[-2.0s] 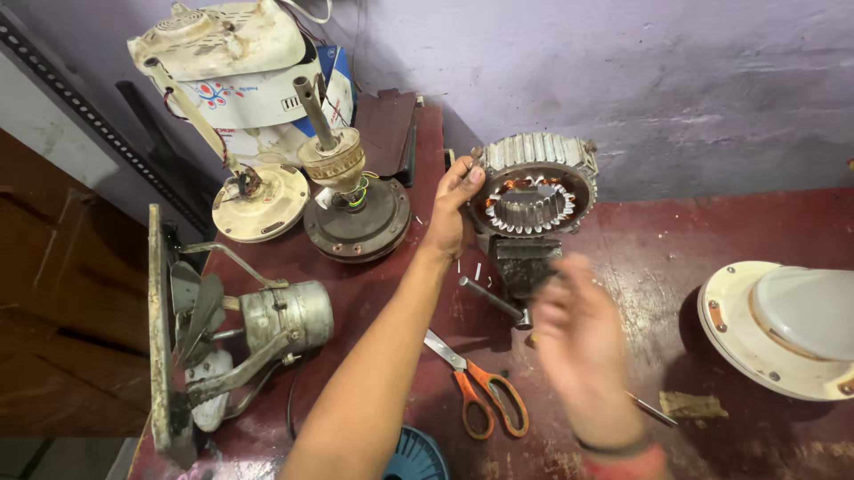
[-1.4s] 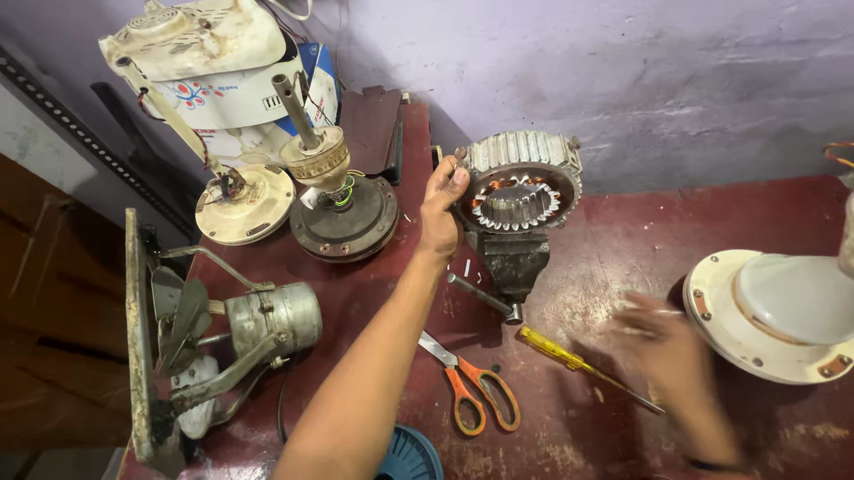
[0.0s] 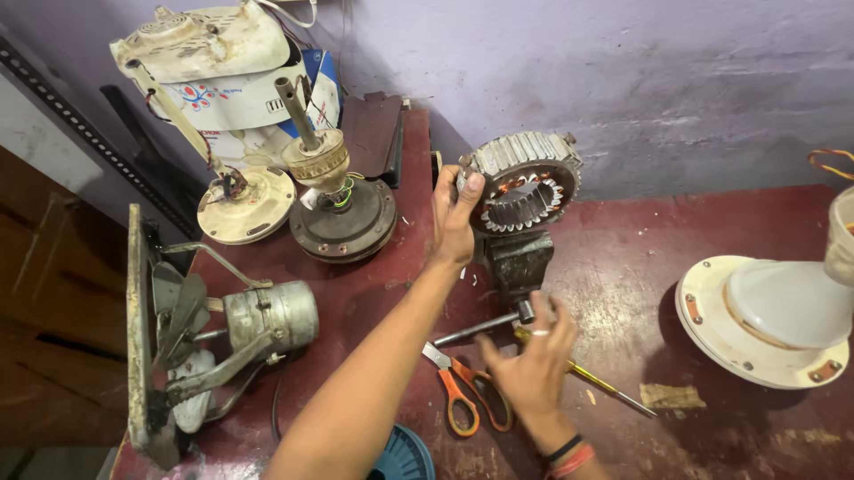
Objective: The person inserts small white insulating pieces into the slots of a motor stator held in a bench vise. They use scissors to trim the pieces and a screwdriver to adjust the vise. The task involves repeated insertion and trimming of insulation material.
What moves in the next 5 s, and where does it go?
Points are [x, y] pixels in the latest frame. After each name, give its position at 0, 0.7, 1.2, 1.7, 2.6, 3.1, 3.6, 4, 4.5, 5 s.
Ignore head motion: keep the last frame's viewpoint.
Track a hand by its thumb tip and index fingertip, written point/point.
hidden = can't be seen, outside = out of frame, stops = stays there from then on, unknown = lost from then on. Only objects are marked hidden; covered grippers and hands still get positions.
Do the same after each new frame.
steel vise handle rod: [479, 328] [481, 327] [494, 322] [543, 306] [578, 285] [573, 288] [486, 322] stops
yellow-handled screwdriver: [582, 372] [582, 372] [582, 372] [582, 372] [582, 372] [582, 372] [582, 372] [582, 372] [582, 372] [593, 351]
left hand: [475, 180]/[479, 182] [478, 160]/[480, 163] [478, 155]/[480, 160] [481, 158]/[478, 162] [453, 161]/[470, 171] [480, 164]/[474, 172] [479, 164]/[474, 172] [488, 163]/[479, 171] [479, 160]/[476, 167] [477, 160]/[476, 164]
right hand: [481, 338]/[536, 293] [440, 341]/[497, 292] [448, 349]/[436, 337] [487, 347]/[489, 332] [610, 261]/[608, 259] [603, 262]/[602, 257] [466, 344]/[448, 313] [463, 367]/[465, 333] [586, 409]/[575, 378] [534, 345]/[550, 346]

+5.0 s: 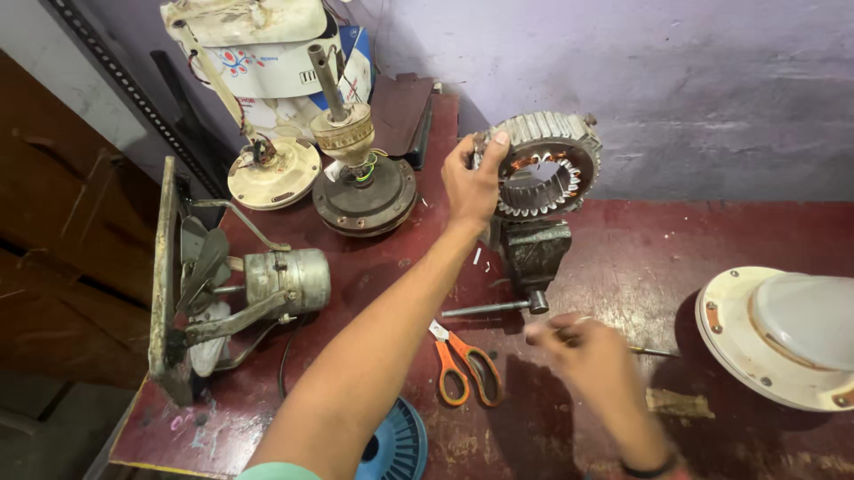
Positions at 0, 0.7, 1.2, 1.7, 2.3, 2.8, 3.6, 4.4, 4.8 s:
steel vise handle rod: [490, 308] [490, 308] [490, 308] [493, 308] [561, 299] [586, 293] [494, 311] [520, 307] [569, 298]
orange-handled scissors: [451, 345] [436, 349] [430, 352] stops
left hand: [502, 135]/[501, 142] [503, 138]/[501, 146] [503, 136]/[500, 146] [504, 139]/[501, 146] [504, 138]/[500, 147] [502, 139]/[498, 143] [501, 140]/[499, 151] [500, 143]/[498, 149] [511, 147]/[499, 164]
right hand: [539, 331]/[556, 336] [418, 349]/[444, 346] [457, 355]/[460, 333] [468, 324]/[459, 303] [582, 283]/[595, 277] [626, 275]/[614, 278] [489, 315]/[514, 289] [464, 311]/[532, 284] [594, 288]/[636, 298]

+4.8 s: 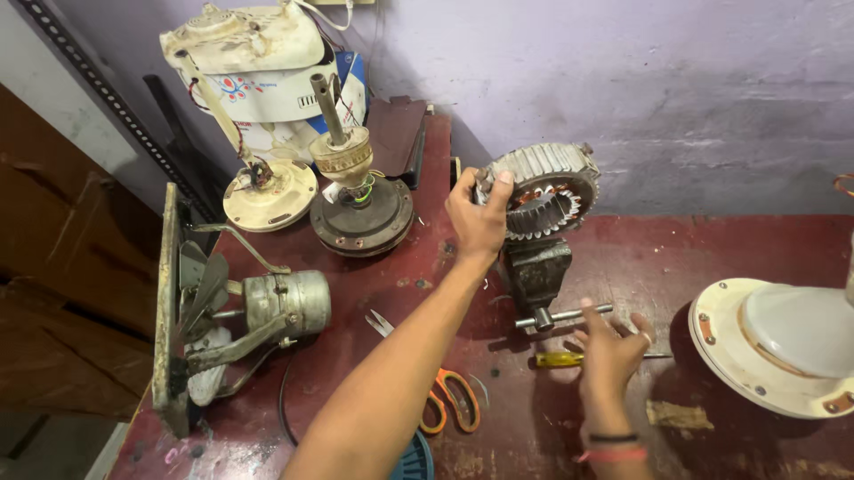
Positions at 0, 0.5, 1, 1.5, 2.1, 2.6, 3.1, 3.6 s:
steel vise handle rod: [564, 316] [564, 308] [514, 304] [517, 305] [519, 305] [519, 304] [516, 305] [553, 299]
right hand: [588, 305]/[628, 314] [572, 295]/[585, 281] [507, 295]/[519, 278] [516, 299]/[528, 280] [515, 296]/[528, 281] [518, 295]/[527, 277] [521, 295]/[525, 273] [563, 286]/[573, 264]

